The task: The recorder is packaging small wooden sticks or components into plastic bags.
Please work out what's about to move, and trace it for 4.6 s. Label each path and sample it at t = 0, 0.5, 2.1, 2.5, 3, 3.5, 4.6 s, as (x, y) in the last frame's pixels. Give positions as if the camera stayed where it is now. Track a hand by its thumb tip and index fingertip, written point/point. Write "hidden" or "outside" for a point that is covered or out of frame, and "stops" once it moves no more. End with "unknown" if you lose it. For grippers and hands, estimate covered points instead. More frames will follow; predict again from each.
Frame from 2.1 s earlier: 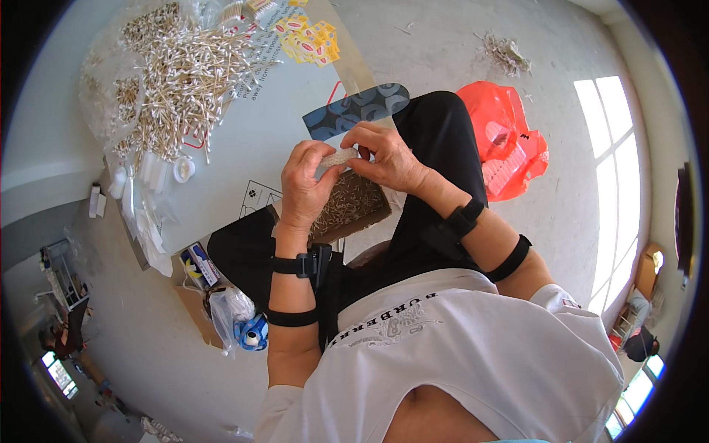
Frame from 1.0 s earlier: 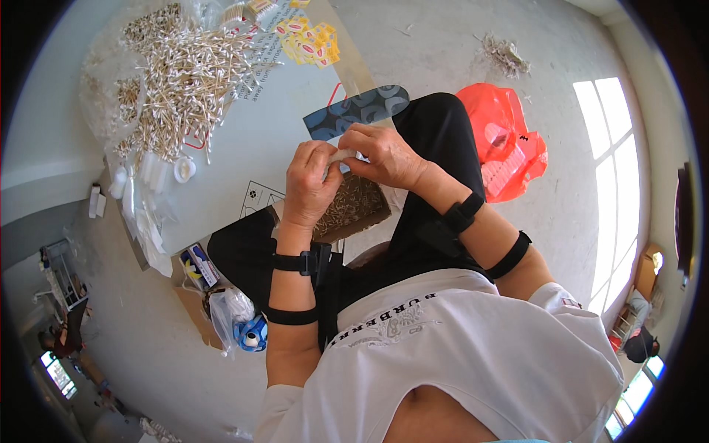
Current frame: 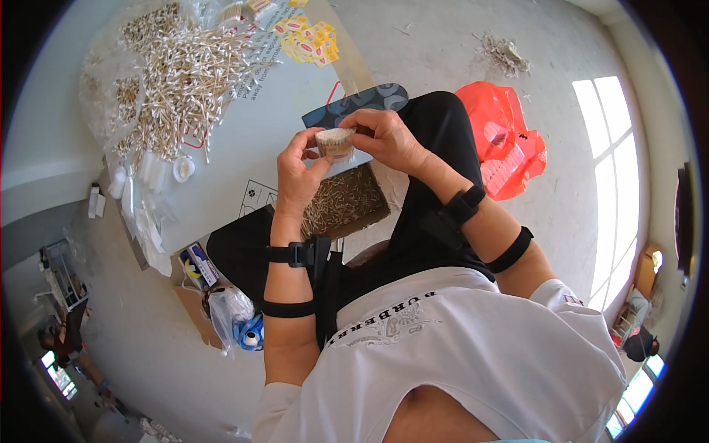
clear bag of cotton swabs: (335, 143) (334, 146) (339, 133) (334, 144) (338, 179) (348, 227) (331, 209)
left hand: (332, 156)/(324, 133) (338, 152)/(332, 137) (333, 154)/(330, 149) (332, 143)/(328, 140) (335, 169)/(327, 152) (365, 233)/(342, 218) (375, 215)/(340, 183)
right hand: (352, 139)/(344, 130) (349, 147)/(338, 134) (351, 138)/(352, 141) (347, 158)/(349, 153) (346, 169)/(338, 148) (370, 233)/(363, 214) (352, 214)/(340, 194)

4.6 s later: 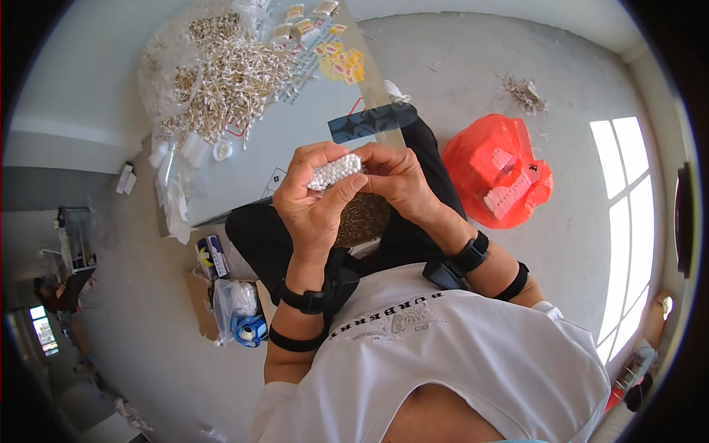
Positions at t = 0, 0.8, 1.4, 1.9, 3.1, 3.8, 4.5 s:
clear bag of cotton swabs: (335, 173) (335, 184) (335, 187) (338, 190) (337, 173) (347, 180) (343, 177)
left hand: (367, 177)/(343, 149) (359, 190)/(335, 169) (366, 190)/(342, 169) (368, 194)/(347, 176) (338, 181)/(330, 165) (342, 177)/(342, 167) (346, 190)/(345, 164)

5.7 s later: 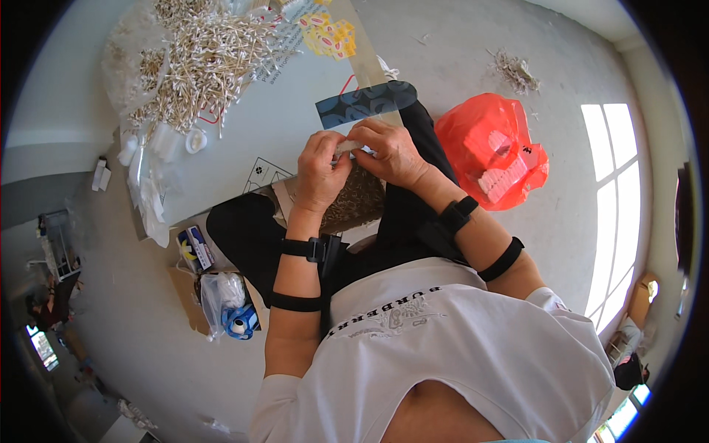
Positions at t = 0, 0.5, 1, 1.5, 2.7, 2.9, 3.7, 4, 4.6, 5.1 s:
clear bag of cotton swabs: (348, 148) (348, 147) (347, 148) (349, 143) (339, 149) (325, 142) (336, 140) (336, 144) stops
left hand: (343, 153)/(343, 139) (338, 152)/(336, 144) (344, 153)/(344, 139) (345, 153)/(342, 137) (341, 164)/(330, 136) (331, 154)/(320, 134) (327, 134)/(327, 128) (330, 140)/(330, 137) (329, 149)/(332, 138) (332, 149)/(333, 138)
right hand: (357, 153)/(354, 140) (360, 150)/(356, 139) (361, 153)/(355, 139) (359, 149)/(356, 136) (351, 136)/(339, 128) (348, 141)/(336, 122) (340, 128)/(333, 130) (337, 138)/(335, 138) (344, 141)/(337, 139) (341, 147)/(337, 140)

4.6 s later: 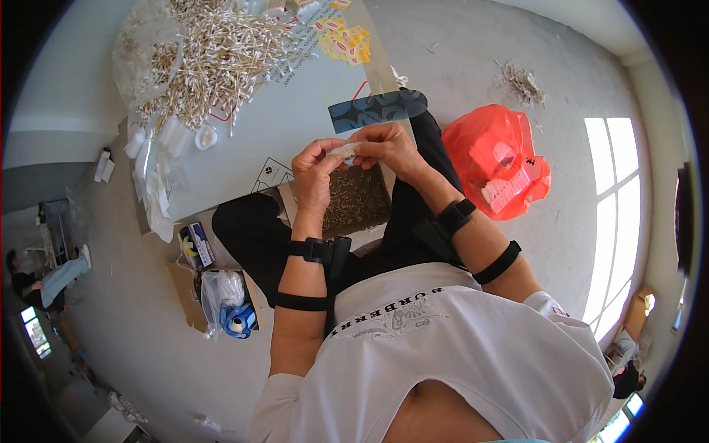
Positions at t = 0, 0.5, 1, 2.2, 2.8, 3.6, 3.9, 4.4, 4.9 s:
clear bag of cotton swabs: (347, 152) (348, 151) (344, 151) (318, 103) (300, 16) outside stops
left hand: (340, 153)/(344, 143) (343, 153)/(345, 143) (346, 155)/(344, 142) (311, 106)/(308, 103) (304, 127)/(307, 124) (220, 146)/(222, 148) (214, 140)/(209, 138) (224, 141)/(218, 141) (229, 139)/(227, 141)
right hand: (355, 146)/(348, 144) (352, 152)/(349, 145) (351, 150)/(349, 144) (331, 112)/(329, 116) (306, 18)/(306, 26) (340, 158)/(338, 154) (341, 155)/(340, 154) (341, 152)/(339, 151) (344, 149)/(342, 150)

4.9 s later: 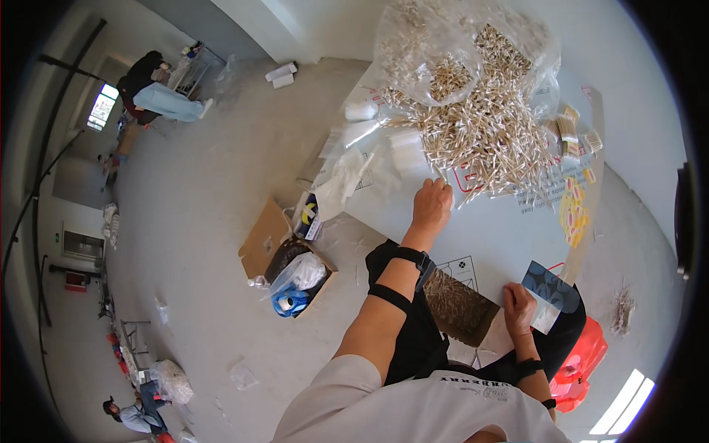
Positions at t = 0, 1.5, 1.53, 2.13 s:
empty small clear plastic bag: hidden (384, 176) (388, 178) (540, 278)
left hand: (445, 197)/(443, 198) (386, 187)/(368, 160) (390, 186)/(373, 157) (514, 283)/(515, 254)
right hand: (510, 290)/(509, 289) (488, 287)/(486, 287) (490, 285)/(485, 286) (540, 272)/(531, 263)

